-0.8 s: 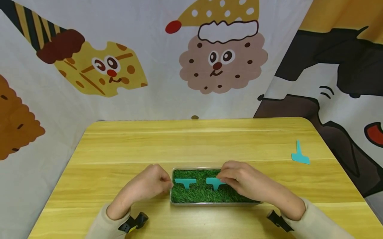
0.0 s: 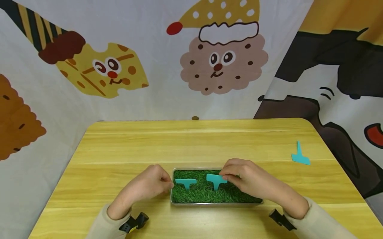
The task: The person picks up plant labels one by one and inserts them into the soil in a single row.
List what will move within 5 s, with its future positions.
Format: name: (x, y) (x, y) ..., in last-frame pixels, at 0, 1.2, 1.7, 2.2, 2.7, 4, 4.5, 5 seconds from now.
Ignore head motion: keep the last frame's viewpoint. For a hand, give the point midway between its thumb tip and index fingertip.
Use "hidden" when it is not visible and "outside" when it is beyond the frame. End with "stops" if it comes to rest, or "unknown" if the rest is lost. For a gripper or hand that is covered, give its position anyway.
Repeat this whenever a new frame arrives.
right hand: (223, 179) (259, 152) (280, 148) (292, 149) (302, 154) (297, 162) (303, 155) (298, 156)

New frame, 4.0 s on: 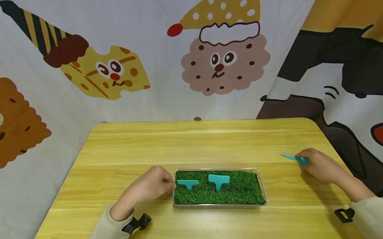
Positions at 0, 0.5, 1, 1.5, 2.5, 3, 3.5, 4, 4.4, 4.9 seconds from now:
teal T-shaped plant label: (299, 159) (299, 160) (297, 160) (304, 157) (302, 141) (298, 146) (290, 153) (270, 163) (256, 175) (248, 181)
right hand: (301, 163) (308, 155) (302, 156) (304, 150) (312, 140) (312, 145) (306, 154) (286, 164) (270, 174) (261, 181)

